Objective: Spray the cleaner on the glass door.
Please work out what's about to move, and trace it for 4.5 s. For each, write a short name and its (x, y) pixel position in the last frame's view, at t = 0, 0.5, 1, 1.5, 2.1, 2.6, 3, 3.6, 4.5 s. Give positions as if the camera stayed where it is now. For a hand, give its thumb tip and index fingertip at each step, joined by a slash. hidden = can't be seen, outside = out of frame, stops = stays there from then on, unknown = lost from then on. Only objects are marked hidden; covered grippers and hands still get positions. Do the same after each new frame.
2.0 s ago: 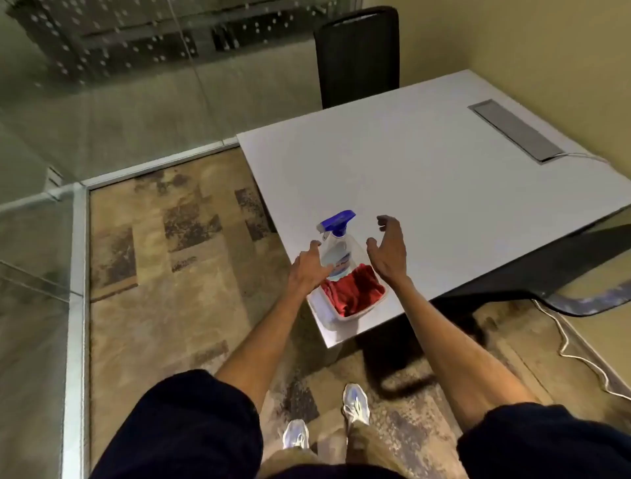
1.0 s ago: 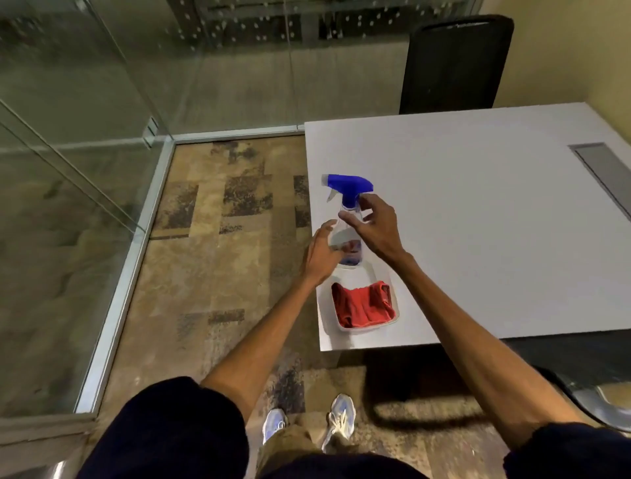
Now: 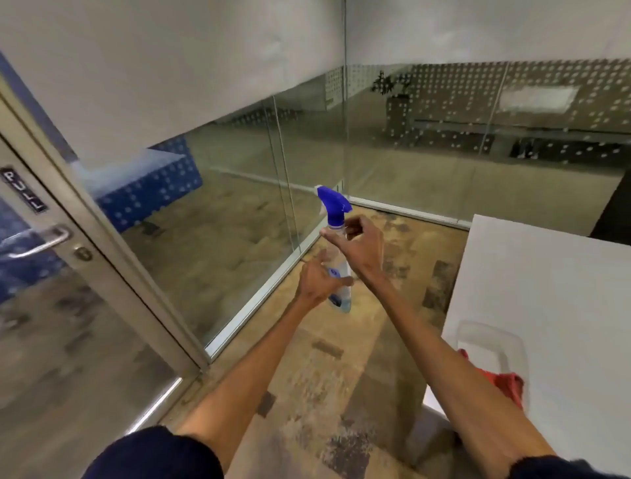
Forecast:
clear spray bottle with blue trigger: (337, 253) (164, 322) outside outside outside outside outside outside outside
left hand: (355, 280)/(330, 255) (181, 353)/(178, 320) outside outside unknown
right hand: (322, 231)/(342, 229) (135, 294)/(147, 277) outside outside outside unknown

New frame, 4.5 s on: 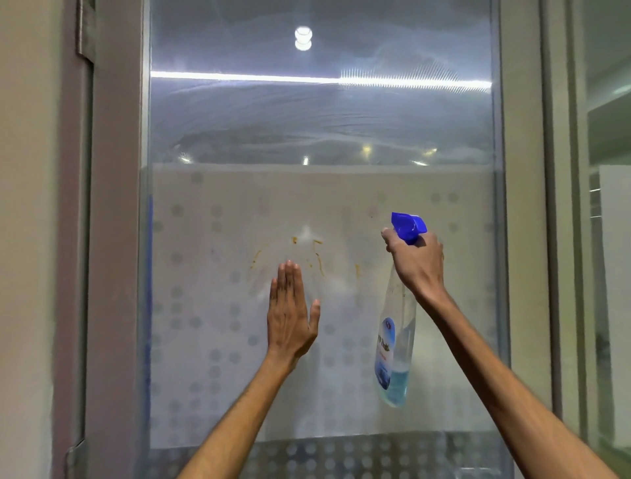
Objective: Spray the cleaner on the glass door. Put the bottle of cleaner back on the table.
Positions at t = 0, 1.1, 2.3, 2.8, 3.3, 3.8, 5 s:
clear spray bottle with blue trigger: (399, 312) (492, 355) outside outside hidden hidden hidden
left hand: (313, 299)/(291, 268) (400, 321)/(373, 285) outside outside unknown
right hand: (389, 232)/(401, 255) (475, 269)/(480, 290) (613, 412)/(608, 444) outside unknown

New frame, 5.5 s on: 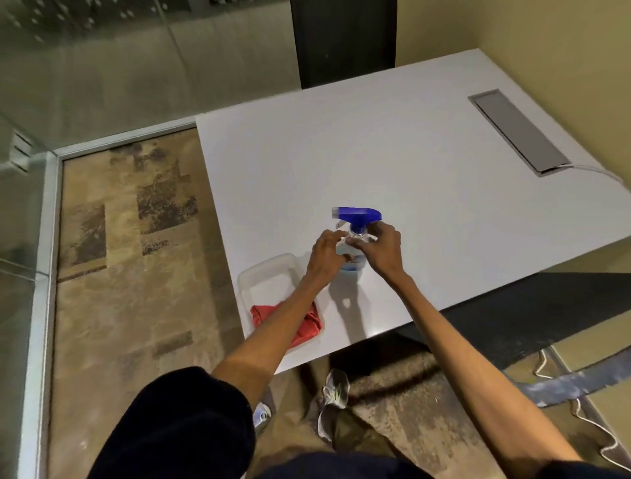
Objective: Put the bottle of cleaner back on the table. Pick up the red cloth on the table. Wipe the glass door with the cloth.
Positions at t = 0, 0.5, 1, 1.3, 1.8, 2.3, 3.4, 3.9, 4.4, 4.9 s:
red cloth: (299, 326) (299, 326) (299, 326) (299, 326) (278, 300) (234, 267) (135, 351) outside outside outside
left hand: (351, 255)/(346, 238) (335, 261)/(330, 235) (270, 300)/(260, 287) (271, 314)/(249, 302) (261, 291)/(253, 286) (193, 262)/(204, 272) (128, 358)/(132, 352) (16, 471)/(0, 470) outside outside
right hand: (349, 242)/(356, 230) (352, 255)/(379, 234) (305, 273)/(306, 270) (292, 308)/(296, 294) (290, 283)/(295, 279) (261, 246)/(249, 242) (162, 304)/(144, 302) (90, 416)/(51, 408) outside outside

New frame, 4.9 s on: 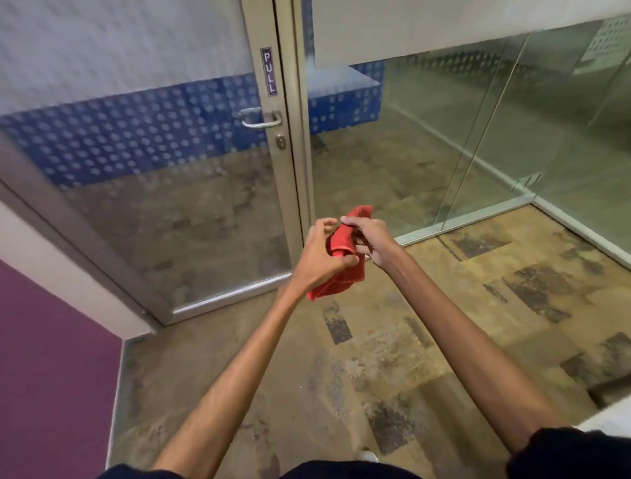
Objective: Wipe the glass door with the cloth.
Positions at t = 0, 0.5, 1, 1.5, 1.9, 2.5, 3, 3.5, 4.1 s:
red cloth: (341, 257) (308, 233) (252, 236) (173, 222) (111, 197) (37, 87) outside outside outside
left hand: (355, 260)/(337, 226) (295, 211)/(304, 197) (228, 213)/(240, 200) (122, 203)/(123, 197) (60, 185)/(57, 176) outside outside outside outside
right hand: (340, 223)/(346, 225) (332, 199)/(331, 206) (288, 228)/(280, 214) (186, 186)/(185, 184) (128, 160)/(132, 157) (42, 39)/(63, 43) outside outside outside

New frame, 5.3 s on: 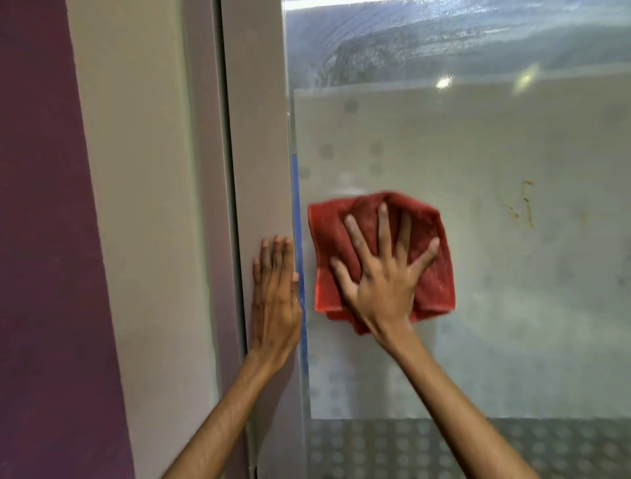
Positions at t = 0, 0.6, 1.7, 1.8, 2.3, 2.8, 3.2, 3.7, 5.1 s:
red cloth: (381, 261) (408, 217) (504, 261) (516, 221) (527, 270) (468, 251) (472, 209) (494, 280) (593, 273)
left hand: (285, 274)/(279, 241) (310, 241)/(298, 206) (356, 236)/(345, 203) (369, 232)/(360, 197) (384, 228)/(372, 195) (364, 237)/(350, 204) (352, 248)/(337, 213) (362, 247)/(346, 212) (464, 230)/(452, 191)
right hand: (338, 258)/(355, 217) (369, 202)/(390, 166) (467, 254)/(478, 212) (479, 210)/(498, 168) (483, 272)/(479, 233) (428, 251)/(423, 213) (440, 205)/(438, 160) (466, 283)/(452, 241) (554, 263)/(555, 226)

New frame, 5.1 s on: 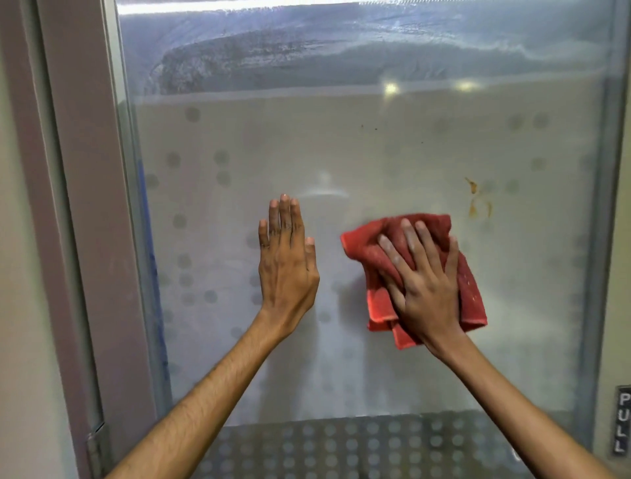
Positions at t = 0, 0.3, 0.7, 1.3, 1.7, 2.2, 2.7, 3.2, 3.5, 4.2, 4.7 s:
red cloth: (416, 278) (478, 190) (440, 260) (476, 186) (528, 255) (455, 167) (558, 144) (577, 287) (565, 365) (361, 373) (244, 381)
left hand: (302, 238)/(285, 201) (336, 225)/(319, 189) (343, 238)/(331, 202) (372, 219)/(359, 182) (374, 217)/(362, 180) (373, 200)/(361, 163) (425, 205)/(412, 166) (484, 297)/(467, 256) (450, 336)/(433, 299) (260, 358)/(239, 323) (158, 352)/(133, 319)
right hand: (388, 268)/(387, 234) (454, 174)/(472, 138) (413, 249)/(412, 212) (448, 171)/(460, 134) (496, 239)/(495, 204) (427, 151)/(435, 114) (540, 126)/(554, 91) (559, 271)/(573, 243) (542, 346)/(562, 319) (334, 361)/(351, 328) (224, 373)/(230, 336)

